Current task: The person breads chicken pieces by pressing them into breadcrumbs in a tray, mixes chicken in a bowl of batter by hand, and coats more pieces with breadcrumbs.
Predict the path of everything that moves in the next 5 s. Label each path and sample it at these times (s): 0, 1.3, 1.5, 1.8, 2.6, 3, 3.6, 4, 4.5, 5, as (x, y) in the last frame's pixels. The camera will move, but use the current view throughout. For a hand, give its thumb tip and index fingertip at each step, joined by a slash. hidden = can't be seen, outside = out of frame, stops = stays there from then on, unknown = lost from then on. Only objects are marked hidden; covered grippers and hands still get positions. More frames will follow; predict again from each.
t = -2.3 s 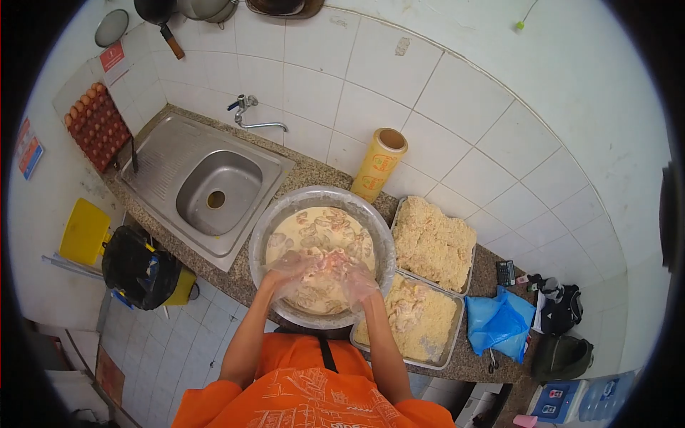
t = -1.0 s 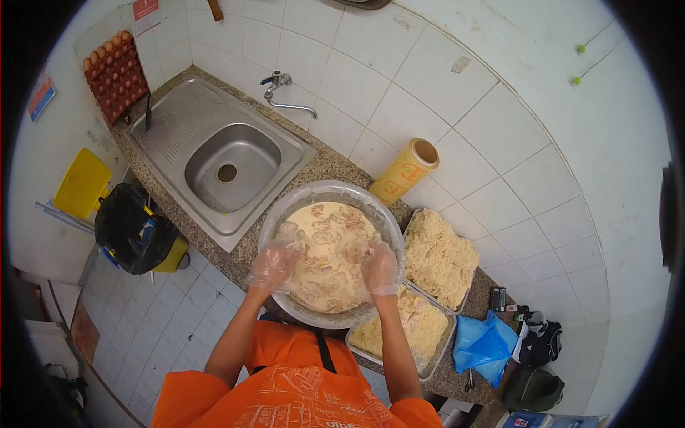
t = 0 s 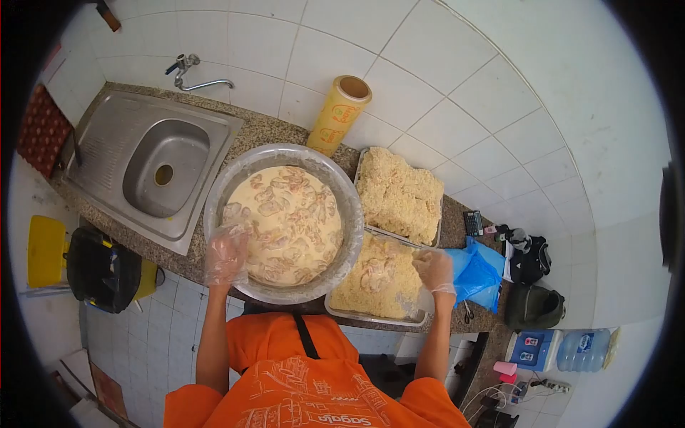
battered chicken piece: (422, 260) hidden hidden hidden hidden hidden hidden hidden hidden (382, 273)
battered chicken piece: hidden (286, 199) (298, 201) (288, 202) (319, 200) (364, 212) (387, 267) (391, 248) (400, 259) (407, 267)
left hand: (246, 235)/(241, 231) (254, 241)/(229, 222) (258, 244)/(230, 222) (254, 242)/(229, 221) (247, 238)/(227, 220) (245, 236)/(236, 214) (273, 213)/(296, 197) (349, 219)/(345, 198) (416, 231)/(393, 174) (382, 296)/(369, 293)
right hand: (414, 261)/(420, 256) (277, 205)/(280, 201) (288, 209)/(291, 200) (284, 207)/(282, 202) (313, 192)/(325, 191) (375, 215)/(380, 211) (383, 270)/(385, 259) (396, 259)/(396, 242) (462, 266)/(438, 253) (400, 308)/(411, 300)

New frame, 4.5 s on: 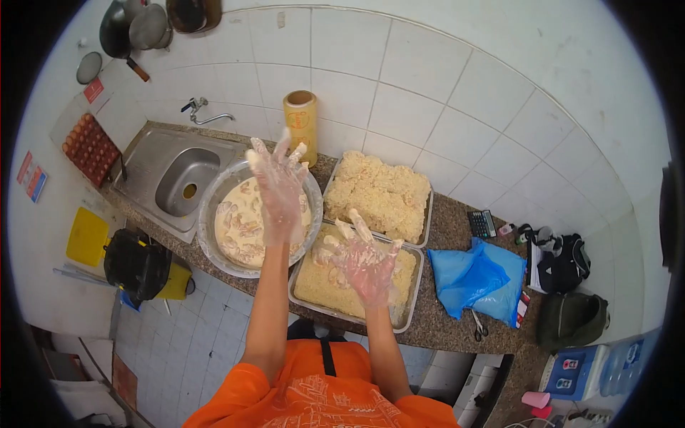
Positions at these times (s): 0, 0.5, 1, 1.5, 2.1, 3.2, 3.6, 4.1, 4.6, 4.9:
battered chicken piece: hidden (343, 262) (343, 262) (343, 262) (343, 262) (364, 263) (368, 282) (361, 292) (380, 277) (371, 276)
battered chicken piece: (372, 252) (392, 266) stops
left hand: (256, 161)/(271, 136) (336, 284)/(327, 281) (330, 285)/(323, 277) (331, 294)/(325, 279) (365, 294)/(361, 288) (372, 267)/(381, 258) (349, 261)/(347, 249) (341, 302)/(336, 293) (343, 280)/(340, 271) (368, 261)/(370, 249)
right hand: (396, 234)/(356, 216) (371, 307)/(388, 301) (365, 284)/(383, 282) (372, 277)/(384, 274) (370, 288)/(374, 280) (394, 295)/(399, 288) (358, 285)/(370, 289) (359, 299)/(382, 289) (373, 278)/(380, 271) (359, 279)/(366, 278)

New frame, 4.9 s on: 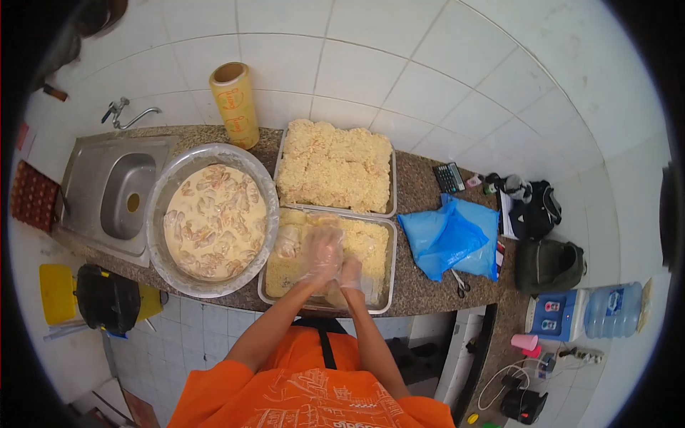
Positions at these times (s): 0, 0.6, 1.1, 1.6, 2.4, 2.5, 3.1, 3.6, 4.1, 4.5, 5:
battered chicken piece: (345, 260) (374, 274) (372, 277) (340, 266) (351, 265) (359, 264) (357, 272) (342, 261) (364, 272) (343, 266) (354, 231)
left hand: (339, 246)/(340, 234) (364, 256)/(369, 245) (333, 249)/(326, 235) (315, 257)/(314, 246) (300, 269)/(296, 256) (303, 289)/(300, 279) (356, 287)/(349, 276) (332, 249)/(330, 238) (343, 248)/(342, 243) (311, 257)/(303, 247) (355, 247)/(349, 233)
right hand: (332, 262)/(338, 258) (373, 278)/(372, 271) (370, 282)/(371, 272) (330, 274)/(341, 273) (346, 269)/(352, 258) (350, 267)/(355, 255) (357, 276)/(359, 265) (336, 267)/(337, 261) (363, 277)/(366, 269) (336, 280)/(344, 272) (364, 236)/(366, 219)

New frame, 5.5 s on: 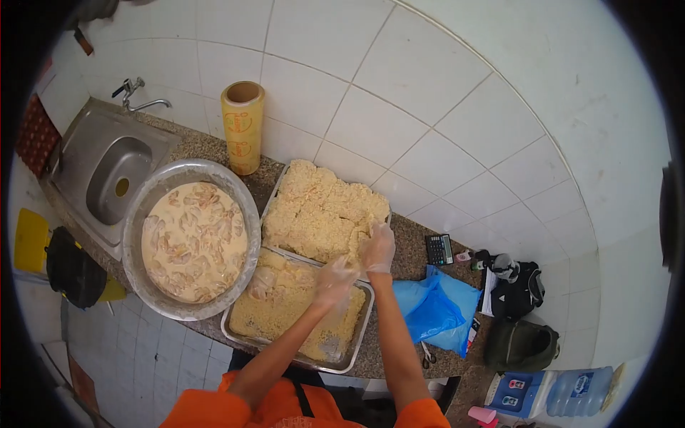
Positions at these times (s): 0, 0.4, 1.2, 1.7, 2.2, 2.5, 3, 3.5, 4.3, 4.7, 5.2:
battered chicken piece: (364, 238) (361, 236) (359, 251) stops
battered chicken piece: hidden hidden (330, 292) (307, 312) (325, 314) (333, 315) (339, 307) (331, 318) (335, 314) (341, 313) (347, 318)
left hand: (356, 272)/(349, 259) (305, 290)/(298, 279) (341, 241)/(309, 214) (300, 235)/(313, 232) (303, 340)/(299, 326) (317, 323)/(318, 309) (307, 342)/(307, 334) (299, 340)/(294, 332) (308, 336)/(312, 318) (333, 329)/(338, 315) (324, 340)/(324, 316)
right hand: (367, 237)/(373, 223) (348, 255)/(362, 236) (316, 310)/(332, 287) (303, 336)/(299, 319) (327, 341)/(340, 333) (328, 323)/(336, 315) (332, 310)/(340, 304) (323, 324)/(342, 309) (337, 316)/(343, 306) (346, 322)/(351, 312) (349, 327)/(349, 318)

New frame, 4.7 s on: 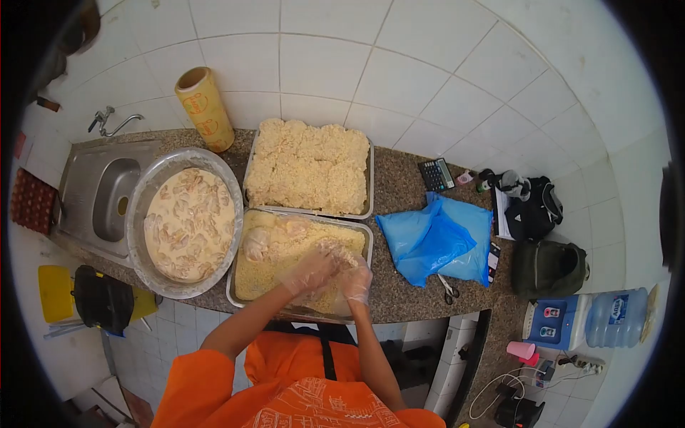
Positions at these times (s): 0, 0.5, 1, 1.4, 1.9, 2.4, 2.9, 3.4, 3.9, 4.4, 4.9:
battered chicken piece: (342, 258) (345, 259) (334, 261) (332, 253) (349, 255) (338, 277) (342, 258) (334, 261) (341, 233) (348, 147) (348, 156)
left hand: (335, 275)/(338, 259) (327, 288)/(323, 263) (319, 298)/(314, 280) (307, 296)/(306, 283) (277, 290)/(277, 288) (312, 296)/(312, 287) (300, 296)/(301, 283) (277, 290)/(276, 276) (298, 249)/(288, 221) (312, 197)/(299, 185) (279, 262)/(275, 254)
right hand: (346, 265)/(349, 253) (351, 269)/(349, 259) (325, 263)/(333, 258) (321, 267)/(331, 257) (321, 272)/(325, 255) (323, 275)/(328, 265) (327, 264)/(333, 249) (326, 269)/(327, 254) (332, 234)/(334, 216) (330, 158)/(335, 140) (305, 196)/(314, 164)

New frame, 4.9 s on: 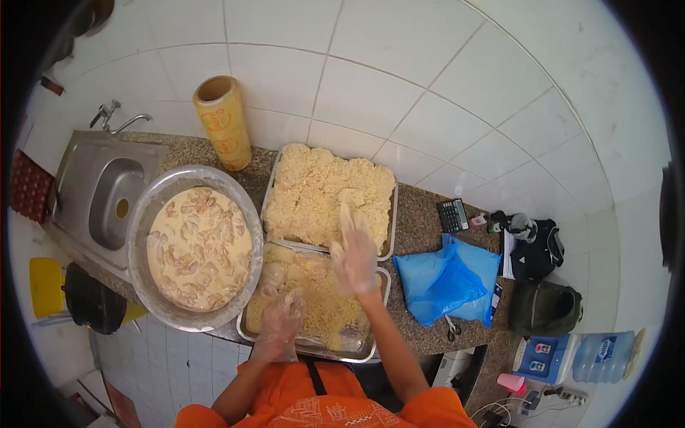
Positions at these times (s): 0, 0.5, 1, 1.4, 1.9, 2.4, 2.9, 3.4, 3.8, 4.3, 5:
battered chicken piece: hidden (335, 294) (334, 297) (332, 305) (339, 316) (337, 305) (366, 321) (364, 312) (343, 300) (328, 302) (349, 300)
left hand: (300, 304)/(296, 296) (290, 316)/(277, 309) (291, 321)/(275, 307) (304, 334)/(303, 324) (329, 331)/(329, 322) (326, 284)/(329, 276) (355, 287)/(358, 283) (330, 289)/(335, 282) (319, 290)/(321, 285) (299, 330)/(296, 319) (305, 302)/(311, 289)
right hand: (335, 243)/(350, 212) (326, 298)/(331, 296) (323, 301)/(325, 298) (325, 310)/(335, 297) (340, 311)/(345, 299) (336, 308)/(334, 303) (363, 325)/(363, 316) (364, 317)/(363, 306) (335, 300)/(350, 296) (323, 310)/(333, 296) (341, 307)/(347, 294)

